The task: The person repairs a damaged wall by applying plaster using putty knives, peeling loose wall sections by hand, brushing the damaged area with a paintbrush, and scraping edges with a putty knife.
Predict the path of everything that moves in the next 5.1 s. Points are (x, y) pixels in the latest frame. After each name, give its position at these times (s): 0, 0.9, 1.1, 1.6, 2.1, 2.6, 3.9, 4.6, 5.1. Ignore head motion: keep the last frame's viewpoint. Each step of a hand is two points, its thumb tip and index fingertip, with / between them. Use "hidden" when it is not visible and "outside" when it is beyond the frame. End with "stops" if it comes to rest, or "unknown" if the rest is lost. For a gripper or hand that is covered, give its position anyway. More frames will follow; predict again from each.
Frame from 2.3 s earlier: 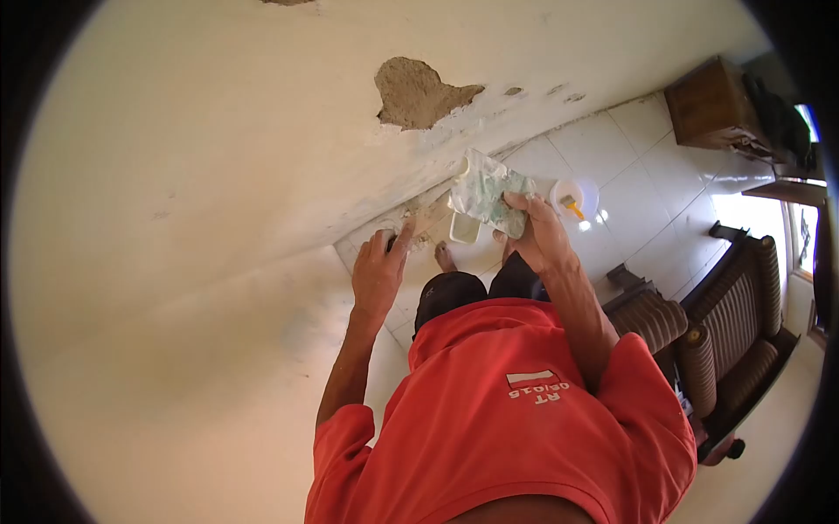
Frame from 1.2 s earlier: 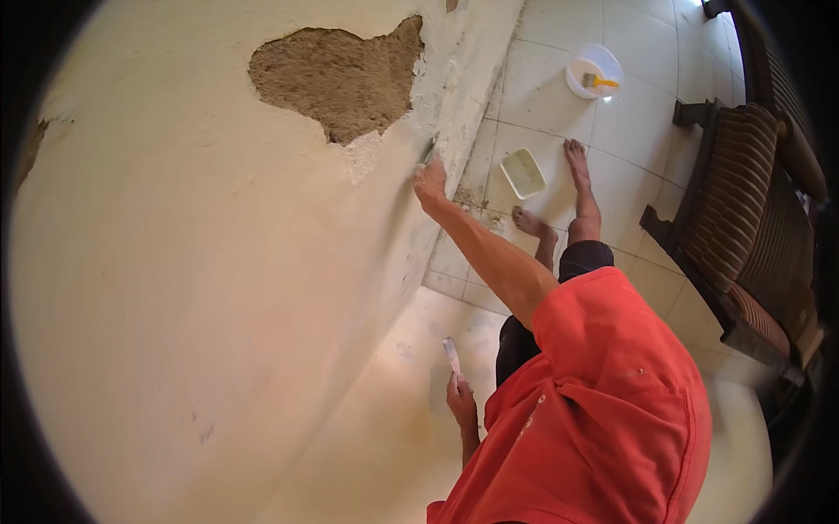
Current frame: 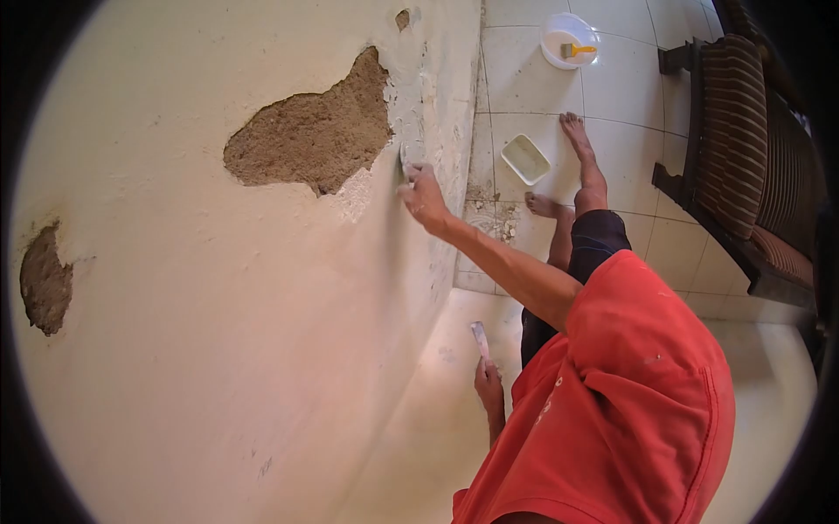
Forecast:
putty knife with dark handle: (484, 351) (482, 350) (489, 356) (494, 359) (493, 356) (497, 357) (497, 181) (489, 205) (496, 197)
flat rectangular plaster scraper: (405, 168) (436, 185) (434, 170) (445, 161) (440, 196) (412, 200) (528, 132) (517, 142) (526, 144)
left hand: (489, 363)/(488, 356) (487, 360)/(492, 358) (495, 366)/(500, 365) (499, 367)/(504, 367) (497, 365)/(502, 364) (500, 367)/(507, 368) (506, 188)/(499, 192) (506, 206)/(498, 205) (510, 198)/(505, 198)
right hand: (403, 186)/(403, 171) (436, 201)/(434, 192) (433, 173)/(433, 174) (442, 177)/(440, 173) (443, 211)/(438, 193) (416, 219)/(408, 188) (532, 130)/(517, 115) (529, 143)/(509, 127) (530, 145)/(525, 139)

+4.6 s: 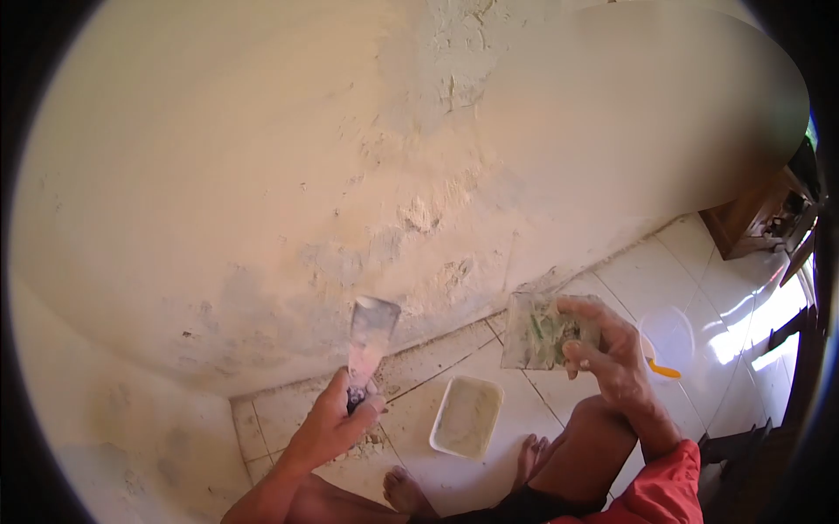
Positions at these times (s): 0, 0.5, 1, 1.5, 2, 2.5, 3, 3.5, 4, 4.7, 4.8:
putty knife with dark handle: (363, 367) (384, 396) (433, 408) (436, 409) (435, 411) (431, 411) (416, 409) (409, 348) (344, 324) (262, 9) outside
flat rectangular plaster scraper: (548, 331) (514, 387) (483, 386) (495, 397) (482, 428) (479, 421) (505, 393) (509, 336) (582, 282) outside outside
left hand: (381, 404)/(372, 388) (397, 421)/(391, 413) (445, 424)/(437, 420) (452, 423)/(447, 420) (451, 421)/(446, 420) (448, 421)/(442, 419) (439, 417)/(432, 414) (454, 370)/(438, 363) (389, 345)/(373, 339) (283, 28)/(299, 22) outside
right hand: (568, 351)/(566, 294) (520, 393)/(521, 381) (491, 390)/(491, 388) (509, 400)/(506, 398) (491, 429)/(491, 423) (485, 420)/(480, 414) (514, 397)/(507, 391) (526, 331)/(492, 321) (651, 257)/(558, 252) (707, 15)/outside outside

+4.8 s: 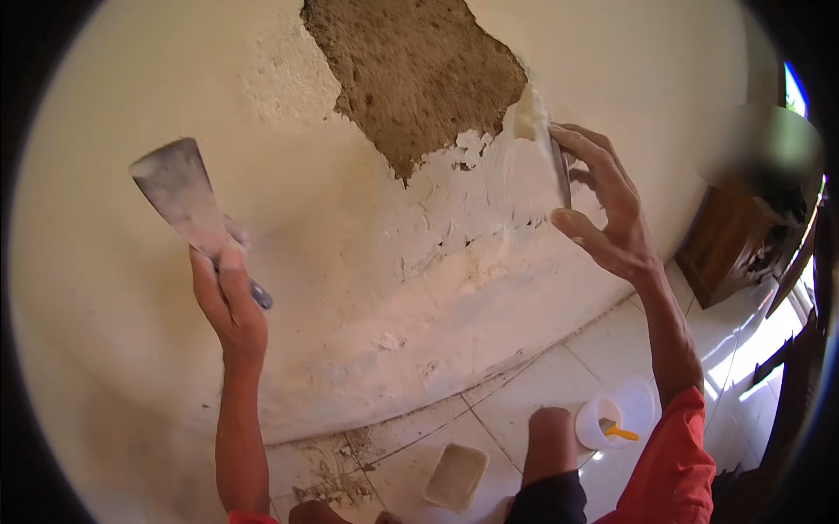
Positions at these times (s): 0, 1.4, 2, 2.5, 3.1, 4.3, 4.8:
putty knife with dark handle: (210, 237) (209, 217) stops
flat rectangular plaster scraper: (557, 168) (600, 120) (573, 75) (548, 106) (541, 138) (594, 68) (525, 101)
left hand: (232, 249)/(239, 229) (215, 228)/(209, 199) (222, 228)/(209, 194) (222, 227)/(224, 211) (223, 228)/(210, 192) (221, 227)/(218, 203) (221, 226)/(221, 219)
right hand: (554, 211)/(559, 128) (620, 153)/(601, 119) (590, 113)/(575, 70) (548, 153)/(542, 105) (548, 184)/(538, 140) (597, 113)/(588, 71) (516, 135)/(533, 91)

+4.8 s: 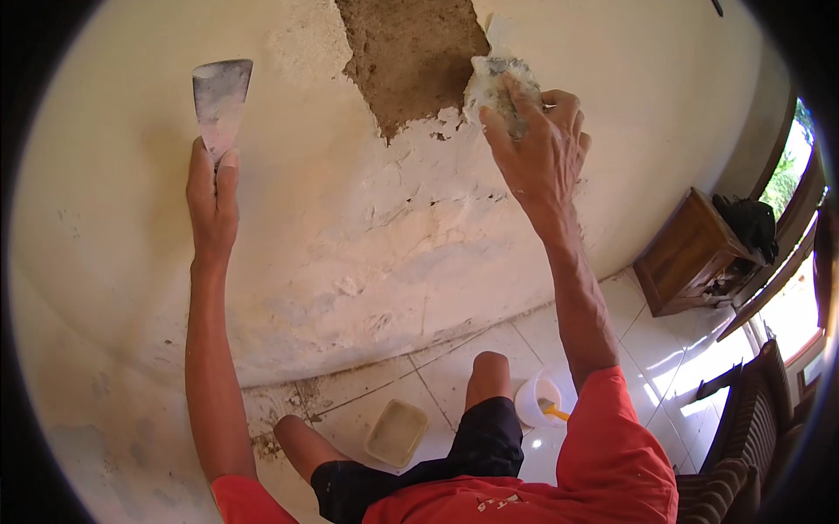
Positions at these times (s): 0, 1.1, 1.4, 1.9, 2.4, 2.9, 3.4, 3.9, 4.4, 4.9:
flat rectangular plaster scraper: (503, 92) (551, 80) (536, 159) (534, 43) (550, 71) (534, 48) (530, 23) (524, 48) (545, 141) (567, 186)
left hand: (226, 155)/(226, 150) (225, 158)/(216, 128) (224, 156)/(222, 133) (225, 158)/(226, 139) (224, 156)/(224, 140) (227, 155)/(223, 127) (222, 157)/(208, 123) (226, 156)/(224, 130) (225, 154)/(214, 125) (227, 155)/(216, 124)
right hand: (489, 117)/(512, 84) (538, 106)/(554, 71) (529, 184)/(541, 150) (531, 65)/(541, 39) (550, 93)/(559, 66) (540, 86)/(528, 52) (561, 52)/(520, 30) (529, 88)/(518, 52) (546, 172)/(542, 136) (604, 194)/(561, 176)

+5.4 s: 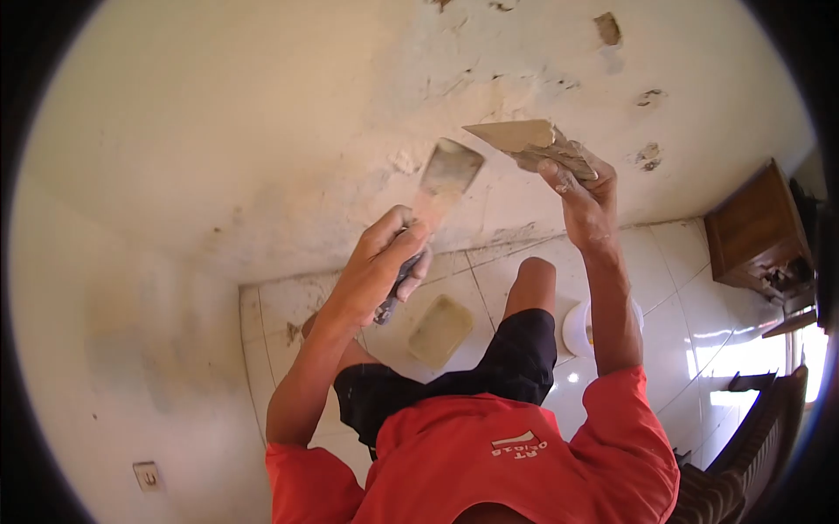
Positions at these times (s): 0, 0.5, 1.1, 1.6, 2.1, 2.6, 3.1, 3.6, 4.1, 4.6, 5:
putty knife with dark handle: (425, 220) (421, 251) (422, 272) (424, 280) (428, 287) (418, 272) (385, 201) (261, 27) (265, 23) (266, 23) (393, 115)
flat rectangular plaster scraper: (527, 144) (477, 200) (471, 198) (495, 189) (505, 215) (499, 207) (536, 224) (635, 63) (569, 73) (566, 79) (639, 110)
left hand: (423, 221)/(422, 242) (421, 253)/(418, 274) (417, 285)/(412, 300) (421, 287)/(418, 306) (427, 295)/(426, 309) (415, 280)/(416, 296) (356, 210)/(372, 192) (267, 33)/(267, 34) (272, 32)/(272, 38) (270, 34)/(270, 42) (400, 122)/(402, 123)
right hand: (541, 166)/(531, 144) (491, 204)/(478, 190) (487, 202)/(472, 186) (501, 211)/(490, 194) (505, 221)/(494, 209) (515, 218)/(507, 205) (553, 226)/(531, 203) (627, 72)/(637, 53) (575, 95)/(593, 63) (577, 97)/(583, 68) (643, 137)/(634, 117)

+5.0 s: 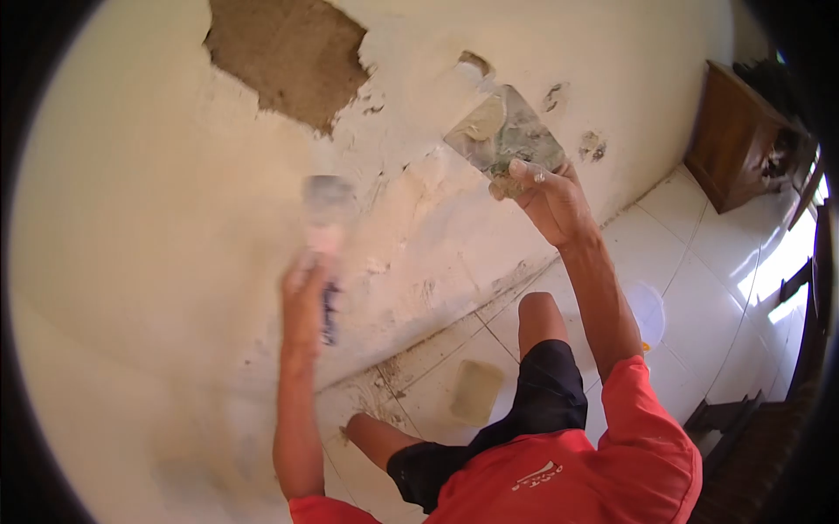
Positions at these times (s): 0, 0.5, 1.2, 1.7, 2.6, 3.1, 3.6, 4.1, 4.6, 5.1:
putty knife with dark handle: (324, 249) (393, 291) (224, 214) (214, 205) (213, 206) (213, 203) (217, 200) stops
flat rectangular plaster scraper: (506, 139) (469, 203) (542, 91) (498, 66) (519, 89) (477, 135) (471, 89) (433, 52) (357, 167) (414, 122)
left hand: (329, 253)/(334, 250) (386, 311)/(392, 326) (226, 221)/(233, 221) (218, 208)/(222, 204) (217, 208)/(225, 205) (220, 207)/(226, 201) (219, 205)/(230, 209) stops
right hand: (520, 161)/(507, 148) (483, 206)/(464, 194) (549, 111)/(552, 98) (526, 76)/(495, 82) (526, 107)/(512, 67) (490, 151)/(475, 114) (470, 114)/(470, 74) (445, 73)/(427, 34) (362, 180)/(347, 146) (439, 135)/(402, 104)

